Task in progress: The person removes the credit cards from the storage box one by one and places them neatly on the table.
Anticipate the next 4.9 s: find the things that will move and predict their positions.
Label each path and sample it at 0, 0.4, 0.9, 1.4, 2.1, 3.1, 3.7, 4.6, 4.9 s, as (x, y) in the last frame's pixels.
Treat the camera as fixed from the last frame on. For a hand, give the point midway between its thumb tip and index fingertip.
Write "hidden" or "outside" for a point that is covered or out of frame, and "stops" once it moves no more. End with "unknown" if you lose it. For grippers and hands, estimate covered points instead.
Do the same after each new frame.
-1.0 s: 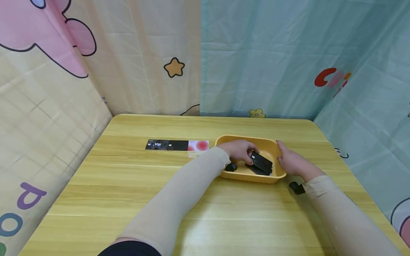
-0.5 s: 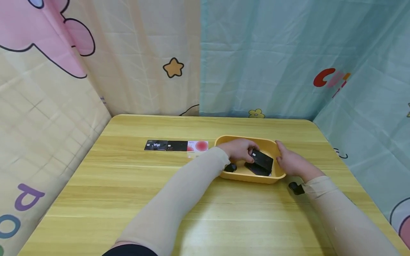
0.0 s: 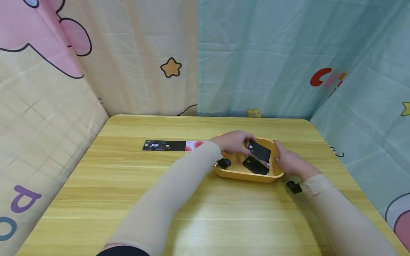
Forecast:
black chip card: (259, 151) (252, 147) (239, 144) (233, 144) (221, 141) (185, 149) (172, 156) stops
left hand: (253, 149) (246, 145) (233, 142) (226, 142) (213, 141) (176, 149) (164, 155) stops

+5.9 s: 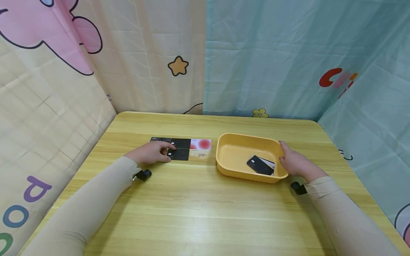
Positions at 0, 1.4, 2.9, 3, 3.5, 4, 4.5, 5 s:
left hand: (172, 156) (172, 156) (210, 137) (217, 137) (239, 141) (252, 146) (256, 150) (256, 157)

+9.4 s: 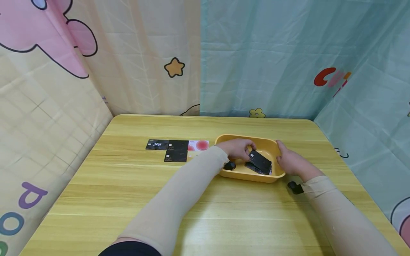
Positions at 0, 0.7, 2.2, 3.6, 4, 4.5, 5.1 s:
black chip card: (260, 160) (260, 159) (260, 159) (260, 159) (260, 158) (260, 154) (259, 149)
left hand: (251, 156) (252, 157) (252, 156) (253, 156) (253, 155) (253, 151) (251, 146)

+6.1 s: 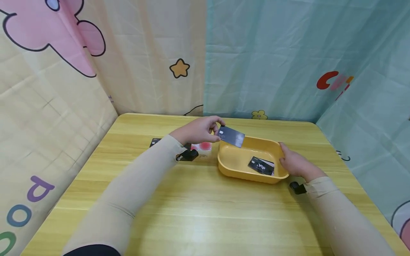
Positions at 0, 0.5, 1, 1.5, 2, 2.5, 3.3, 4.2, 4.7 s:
black chip card: (231, 137) (187, 139) (157, 148) (157, 153) stops
left hand: (220, 134) (178, 138) (147, 149) (147, 153) stops

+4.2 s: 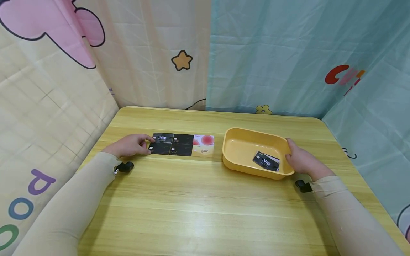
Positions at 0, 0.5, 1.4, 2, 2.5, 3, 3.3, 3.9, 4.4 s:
left hand: (150, 149) (150, 148) (151, 147) (154, 141) (162, 139) (167, 140) (168, 140) (170, 140) (172, 140)

